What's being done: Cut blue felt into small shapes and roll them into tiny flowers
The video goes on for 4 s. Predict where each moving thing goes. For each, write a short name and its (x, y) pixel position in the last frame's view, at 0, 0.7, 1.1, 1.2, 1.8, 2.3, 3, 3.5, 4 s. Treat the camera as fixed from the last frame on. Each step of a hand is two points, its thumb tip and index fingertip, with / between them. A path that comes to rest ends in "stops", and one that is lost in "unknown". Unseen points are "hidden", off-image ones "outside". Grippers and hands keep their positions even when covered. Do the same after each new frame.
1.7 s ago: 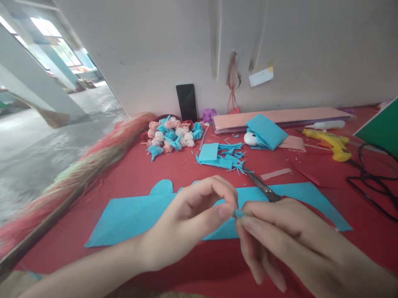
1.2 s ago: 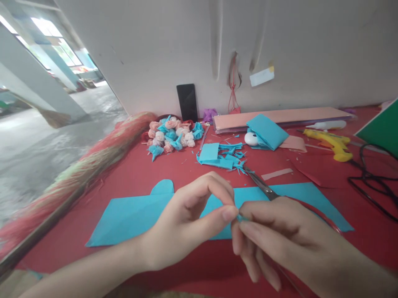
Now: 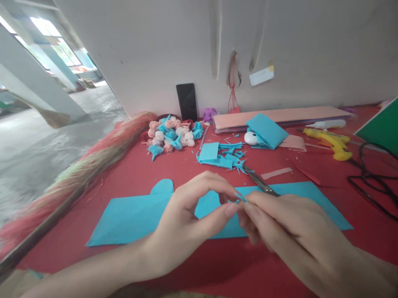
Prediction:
thin wire stem with rolled blue bud: (241, 199) (241, 213) (240, 217) (240, 220) (236, 204) (232, 190) (235, 191) (233, 195) (227, 193)
left hand: (238, 204)/(244, 204) (238, 213)/(242, 217) (239, 213)/(238, 219) (243, 217)/(241, 223) (229, 206)/(233, 212) (227, 194)/(228, 199) (231, 194)/(240, 196) (230, 196)/(234, 200) (224, 194)/(224, 198)
right hand: (250, 209)/(250, 246) (237, 221)/(244, 263) (244, 225)/(242, 258) (244, 230)/(238, 260) (251, 206)/(241, 223) (248, 187)/(239, 196) (239, 191)/(240, 201) (239, 194)/(240, 204) (232, 193)/(233, 204)

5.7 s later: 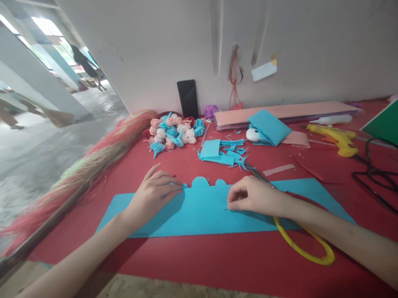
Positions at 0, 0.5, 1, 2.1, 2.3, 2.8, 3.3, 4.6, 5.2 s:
thin wire stem with rolled blue bud: (227, 209) (228, 209) (228, 208) (228, 208) (228, 208) (227, 208) (228, 208) (235, 202) (261, 193)
small blue felt petal: (185, 186) (185, 186) (185, 186) (185, 186) (185, 186) (185, 186) (186, 185) (204, 190) (252, 182)
left hand: (177, 191)/(182, 191) (185, 186)/(188, 186) (188, 185)/(189, 186) (183, 186)/(187, 188) (183, 186)/(186, 189) (181, 188)/(183, 192) (181, 185)/(181, 187) (203, 186)/(200, 189) (252, 184)/(265, 188)
right hand: (229, 207)/(230, 210) (228, 207)/(232, 208) (229, 206)/(232, 207) (231, 206)/(230, 209) (230, 206)/(231, 209) (231, 206)/(231, 209) (230, 207)/(231, 209) (234, 201)/(241, 210) (257, 200)/(265, 213)

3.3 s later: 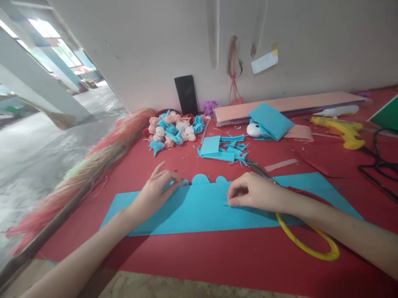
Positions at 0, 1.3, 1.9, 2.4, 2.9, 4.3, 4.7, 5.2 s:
thin wire stem with rolled blue bud: (227, 205) (231, 199) (256, 191) (250, 187) (247, 192) (265, 212) (263, 214) (264, 216)
small blue felt petal: (185, 183) (202, 187) (248, 178) (248, 180) (246, 183) (255, 212) (248, 213) (238, 213)
left hand: (179, 183)/(179, 185) (198, 184)/(196, 187) (248, 180)/(261, 185) (234, 170)/(250, 168) (233, 184)/(251, 180) (246, 204)/(261, 210) (247, 210)/(262, 215) (244, 202)/(252, 210)
right hand: (230, 204)/(230, 207) (230, 199)/(238, 208) (253, 198)/(260, 213) (248, 193)/(254, 203) (243, 197)/(250, 206) (257, 211)/(265, 232) (256, 214)/(260, 237) (256, 218)/(260, 220)

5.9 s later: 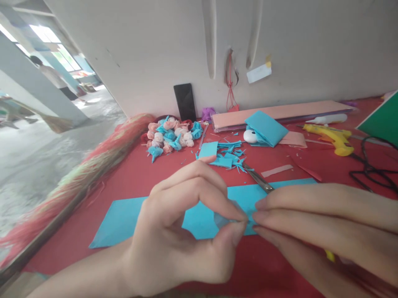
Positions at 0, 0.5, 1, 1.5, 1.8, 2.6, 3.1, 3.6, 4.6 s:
thin wire stem with rolled blue bud: (251, 223) (253, 210) (252, 207) (249, 201) (250, 202) (248, 201) (248, 199) (246, 199) (249, 204)
small blue felt petal: (228, 219) (236, 199) (242, 199) (241, 194) (242, 197) (239, 195) (240, 195) (239, 197) (241, 201)
left hand: (236, 219)/(239, 229) (243, 215)/(258, 210) (237, 211)/(256, 218) (237, 201)/(248, 186) (240, 208)/(257, 204) (235, 206)/(260, 203) (239, 207)/(263, 199) (238, 205)/(261, 198) (235, 205)/(264, 208)
right hand: (270, 241)/(255, 219) (273, 225)/(264, 211) (260, 203)/(263, 216) (251, 197)/(256, 213) (256, 199)/(262, 216) (267, 201)/(262, 207) (267, 194)/(263, 202) (261, 193)/(263, 205) (251, 204)/(244, 213)

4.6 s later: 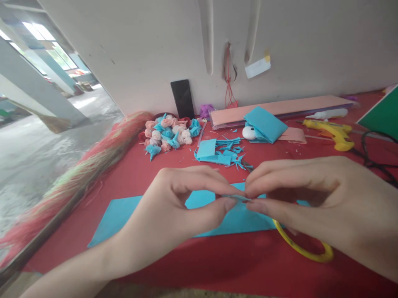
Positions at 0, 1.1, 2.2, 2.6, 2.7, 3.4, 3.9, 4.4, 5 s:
thin wire stem with rolled blue bud: (246, 199) (240, 195) (244, 199) (240, 198) (240, 198) (244, 189) (239, 191) (237, 193) (238, 187)
small blue felt petal: (237, 197) (233, 194) (235, 195) (235, 195) (235, 195) (239, 185) (236, 188) (239, 191) (233, 186)
left hand: (231, 201)/(261, 203) (230, 196)/(245, 197) (233, 200)/(241, 202) (232, 201)/(233, 205) (231, 202)/(230, 206) (221, 179)/(218, 184) (228, 187)/(226, 193) (232, 195)/(233, 202) (227, 188)/(223, 195)
right hand: (248, 200)/(241, 210) (238, 200)/(231, 206) (239, 202)/(238, 208) (237, 204)/(235, 205) (239, 203)/(238, 211) (248, 194)/(253, 209) (239, 196)/(245, 208) (236, 198)/(234, 197) (248, 191)/(242, 201)

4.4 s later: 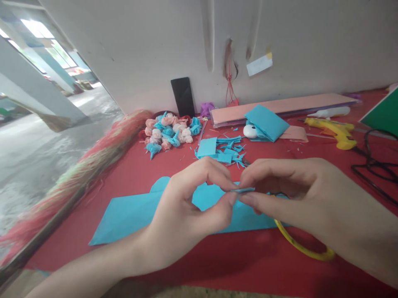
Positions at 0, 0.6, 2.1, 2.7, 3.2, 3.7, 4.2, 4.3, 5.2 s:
small blue felt petal: (242, 190) (236, 184) (240, 197) (234, 190) (241, 190) (240, 187) (241, 190) (241, 191) (242, 195)
left hand: (236, 194)/(236, 201) (230, 186)/(226, 194) (234, 195)/(228, 201) (231, 190)/(227, 196) (229, 185)/(241, 194) (240, 194)/(251, 194) (241, 195)/(247, 199) (242, 196)/(247, 199) (240, 194)/(235, 203)
right hand: (239, 196)/(237, 196) (252, 190)/(245, 200) (240, 196)/(238, 207) (254, 189)/(252, 211) (254, 191)/(247, 209) (249, 189)/(258, 211) (252, 193)/(250, 213) (256, 193)/(255, 216) (256, 195)/(249, 216)

